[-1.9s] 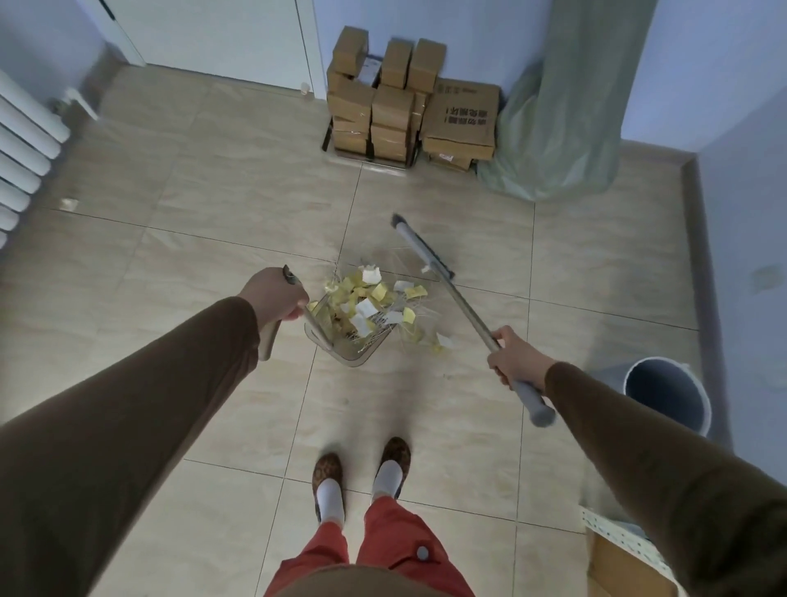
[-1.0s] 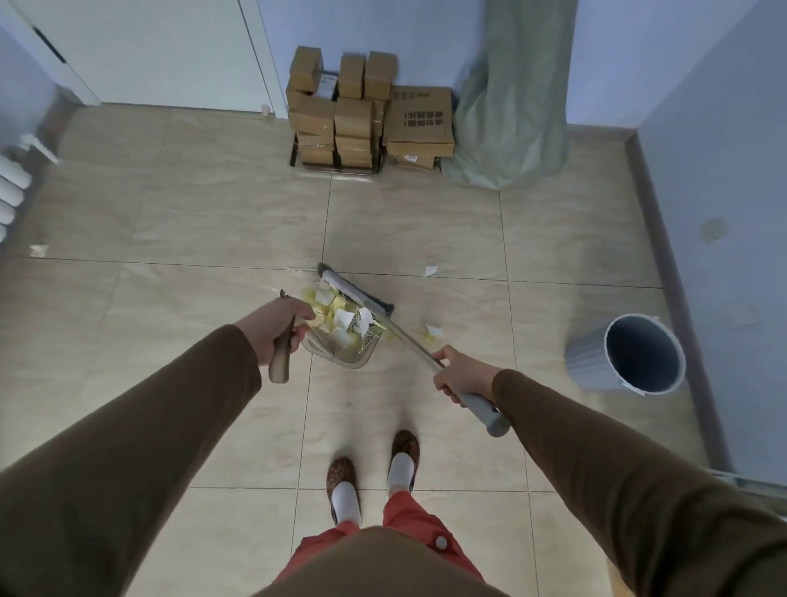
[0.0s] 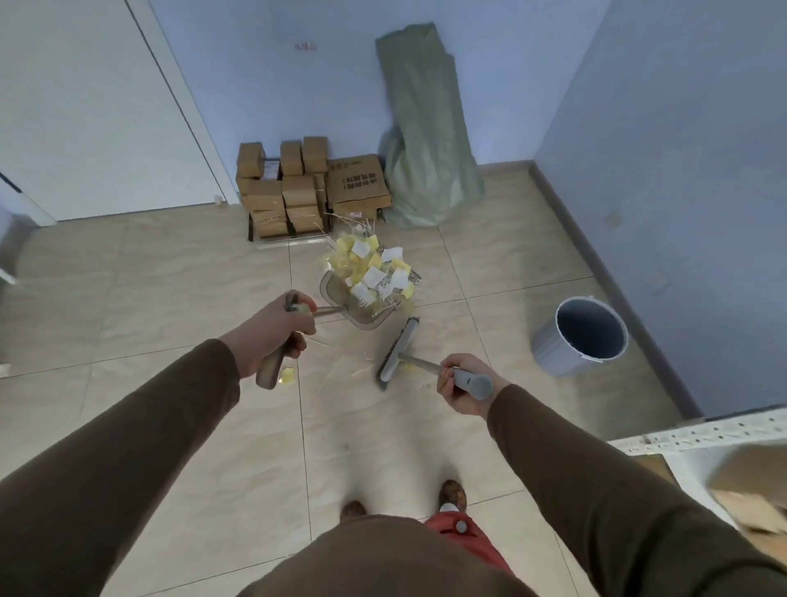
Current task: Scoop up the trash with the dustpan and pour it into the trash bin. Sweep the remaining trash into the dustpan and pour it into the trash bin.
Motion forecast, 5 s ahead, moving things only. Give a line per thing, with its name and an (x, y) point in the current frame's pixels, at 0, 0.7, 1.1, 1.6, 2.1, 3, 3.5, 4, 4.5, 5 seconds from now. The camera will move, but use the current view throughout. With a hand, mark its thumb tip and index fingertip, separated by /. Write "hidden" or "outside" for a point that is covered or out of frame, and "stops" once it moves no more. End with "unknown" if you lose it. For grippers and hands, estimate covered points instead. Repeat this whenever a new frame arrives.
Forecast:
gray long-handled broom: (421, 363) (484, 364) (500, 374) (502, 379) (508, 373) (509, 313) (489, 260) (483, 255) (492, 248) (501, 259)
translucent long-handled dustpan: (357, 300) (518, 270) (569, 258) (589, 274) (583, 250) (444, 232) (418, 255) stops
large heap of yellow and white scraps: (370, 268) (673, 249) (738, 274) (582, 334) stops
left hand: (309, 334)/(317, 316) (527, 297)/(548, 282) (572, 320)/(594, 312) (531, 351)/(565, 342) (531, 326)/(556, 314) (460, 180)/(462, 183) (426, 155)/(425, 157) (417, 141)/(410, 130) (410, 142)/(408, 108) (426, 194)/(424, 179)
right hand: (440, 370)/(442, 370) (486, 387)/(490, 388) (504, 395)/(495, 394) (511, 397)/(499, 396) (514, 394)/(508, 396) (539, 331)/(530, 334) (519, 276)/(511, 281) (508, 265)/(502, 271) (517, 256)/(508, 262) (542, 288)/(525, 279)

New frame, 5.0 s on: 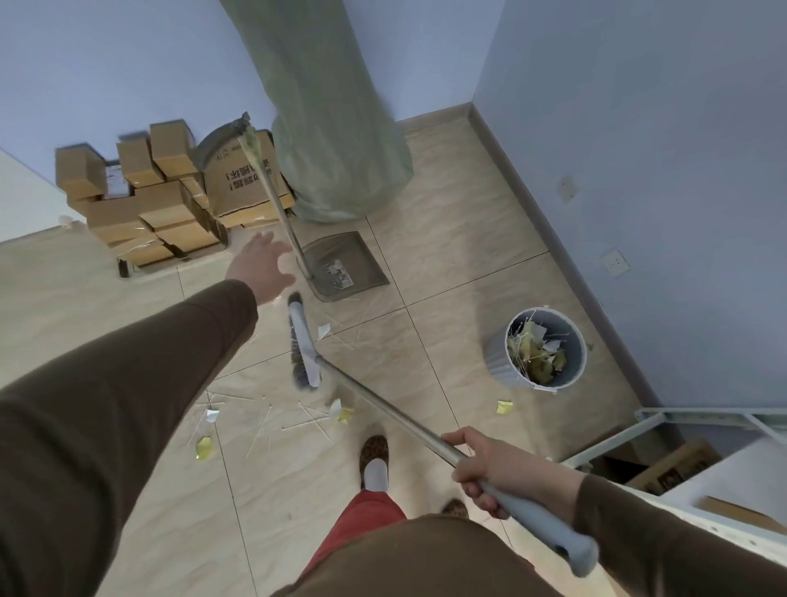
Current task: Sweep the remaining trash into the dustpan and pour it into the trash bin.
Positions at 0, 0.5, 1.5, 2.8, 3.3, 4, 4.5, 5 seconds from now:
gray long-handled broom: (400, 417) (548, 389) (646, 399) (452, 541) (391, 573) (375, 431) (342, 394) (270, 337)
small pile of paper scraps and sticks: (273, 412) (273, 412) (273, 412) (273, 412) (241, 484) (240, 433) (228, 421) (228, 421)
left hand: (293, 276)/(289, 245) (357, 346)/(354, 334) (456, 387)/(453, 376) (313, 561)/(315, 537) (274, 576)/(275, 554) (238, 495)/(239, 478) (240, 469)/(240, 454) (181, 493)/(184, 478)
right hand: (458, 483)/(437, 449) (614, 470)/(593, 430) (673, 458)/(664, 443) outside/(464, 584) outside (416, 474)/(404, 451) (370, 442)/(362, 420) (308, 376)/(301, 358)

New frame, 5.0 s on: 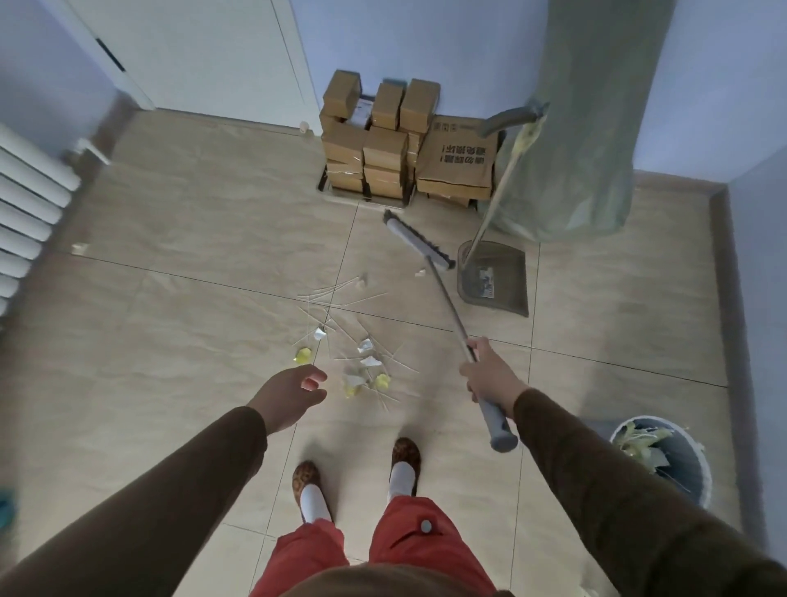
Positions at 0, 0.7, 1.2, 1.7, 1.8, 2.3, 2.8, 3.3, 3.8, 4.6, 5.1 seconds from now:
gray long-handled broom: (453, 314) (349, 409) (166, 387) (232, 393) (256, 405) (259, 497) (381, 512) outside outside outside (472, 558)
small pile of paper scraps and sticks: (349, 354) (289, 375) (206, 390) (239, 382) (244, 389) (270, 434) (376, 425) (422, 418) stops
left hand: (321, 394)/(326, 383) (206, 432)/(217, 420) (132, 435)/(144, 424) (131, 441)/(144, 430) (139, 439)/(153, 427) (188, 445)/(201, 433) (248, 488)/(257, 475) (315, 516)/(324, 499) (295, 524)/(303, 508) (324, 506)/(329, 488) (330, 498)/(337, 481)
right hand: (468, 368)/(466, 347) (387, 477)/(383, 448) (184, 430)/(187, 422) (258, 410)/(248, 418) (283, 429)/(275, 437) (274, 556)/(274, 543) (409, 542)/(402, 550) outside outside outside (519, 570)/(506, 554)

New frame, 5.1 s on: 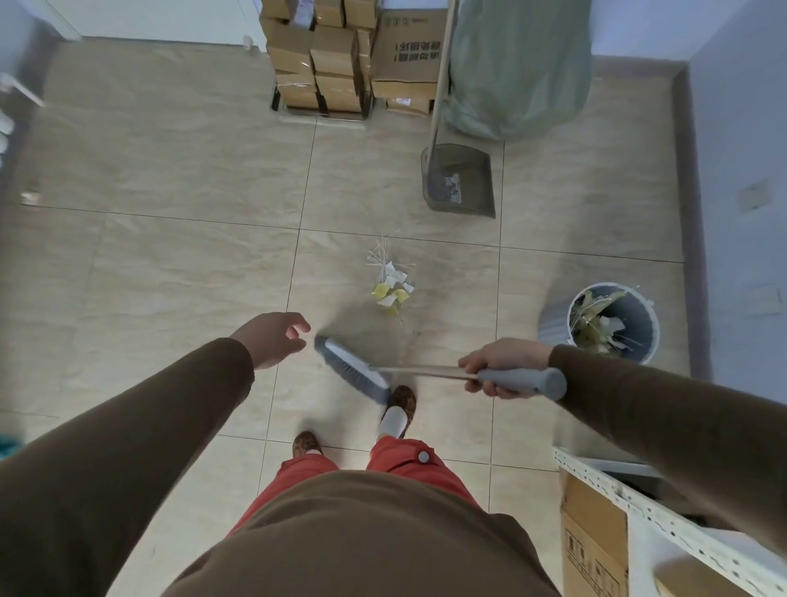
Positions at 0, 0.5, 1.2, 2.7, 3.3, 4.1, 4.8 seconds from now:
gray long-handled broom: (430, 370) (492, 363) (514, 196) (507, 257) (421, 280) (402, 325) (370, 359)
translucent long-handled dustpan: (457, 180) (457, 180) (457, 180) (313, 282) (297, 299) (312, 305) (295, 326)
small pile of paper scraps and sticks: (392, 286) (392, 286) (392, 286) (392, 286) (392, 286) (381, 281) (322, 318)
left hand: (299, 341)/(306, 331) (317, 314)/(323, 305) outside (215, 210)/(214, 209) (238, 205)/(237, 203) (261, 216)/(256, 218) (233, 259)/(226, 270)
right hand: (469, 368)/(461, 367) (548, 396)/(521, 367) (540, 217)/(531, 206) (519, 292)/(514, 287) (419, 331)/(429, 302) (397, 382)/(404, 357) (384, 408)/(383, 383)

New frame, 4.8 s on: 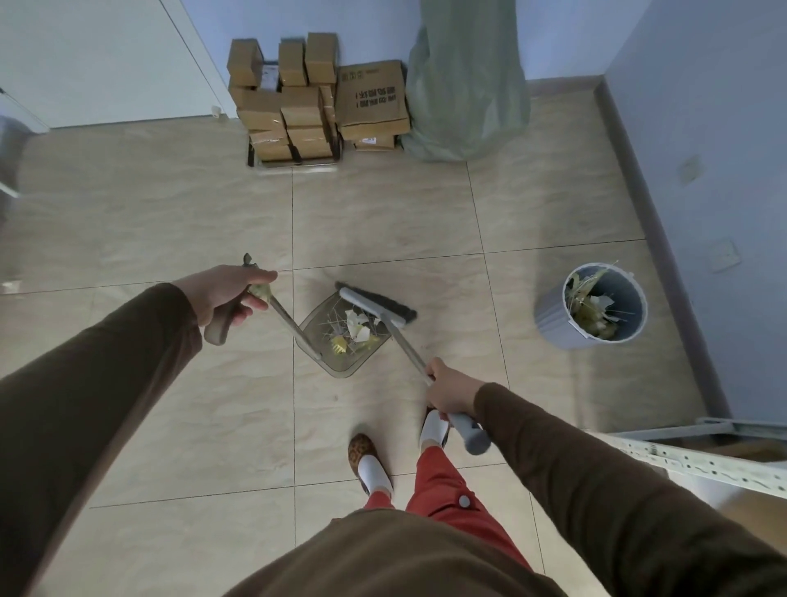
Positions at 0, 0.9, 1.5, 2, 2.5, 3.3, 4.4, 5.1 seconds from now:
gray long-handled broom: (411, 353) (417, 305) (426, 343) (438, 406) (439, 460) (541, 449) (464, 438) (405, 515)
translucent long-handled dustpan: (338, 335) (328, 347) (319, 375) (299, 400) (313, 421) (324, 410) (258, 500) (272, 515)
small pile of paper scraps and sticks: (352, 331) (338, 348) (336, 367) (327, 385) (330, 404) (331, 355) (285, 456) (301, 480)
left hand: (275, 279)/(266, 294) (244, 314)/(240, 323) (254, 321)/(248, 332) (246, 345)/(237, 358) (224, 415)/(227, 407) (215, 436)/(215, 444) (135, 520)/(146, 507) (195, 502)/(198, 500)
right hand: (436, 394)/(427, 374) (457, 348)/(438, 321) (454, 389)/(444, 369) (502, 460)/(480, 427) (505, 511)/(481, 477) (628, 529)/(598, 493) (515, 493)/(502, 461) (472, 565)/(447, 525)

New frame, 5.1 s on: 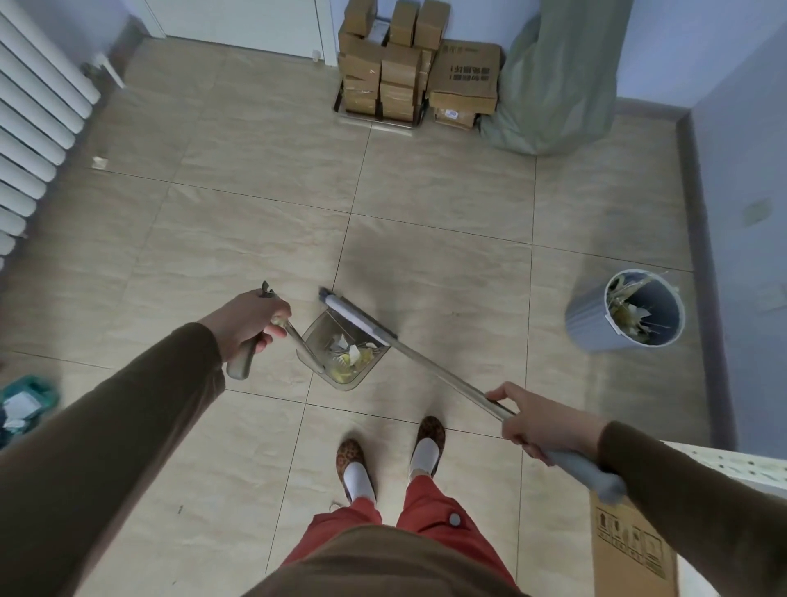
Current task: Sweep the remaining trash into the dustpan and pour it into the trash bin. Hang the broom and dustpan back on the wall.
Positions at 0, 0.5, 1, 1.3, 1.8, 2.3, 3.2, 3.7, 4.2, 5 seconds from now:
gray long-handled broom: (453, 380) (433, 382) (516, 353) (541, 350) (552, 401) (618, 477) (612, 480) (637, 435) (723, 296) outside
translucent long-handled dustpan: (339, 348) (344, 359) (337, 322) (335, 268) (447, 264) (713, 252) outside outside (733, 159) (727, 41)
small pile of paper scraps and sticks: (349, 354) (353, 365) (343, 336) (339, 283) (447, 279) (701, 268) (751, 343) (634, 316) stops
left hand: (284, 314)/(283, 317) (292, 324)/(285, 331) (238, 305)/(243, 298) (247, 279)/(248, 266) (365, 194)/(358, 238) (568, 280)/(564, 286) (606, 347)/(617, 335) (639, 277)/(650, 260) (727, 126)/(711, 127) outside
right hand: (507, 427)/(488, 398) (475, 425)/(463, 397) (544, 410)/(540, 383) (561, 399)/(560, 380) (576, 444)/(577, 448) (626, 525)/(630, 535) (624, 542)/(617, 520) (649, 486)/(653, 491) (770, 294)/(770, 295) outside

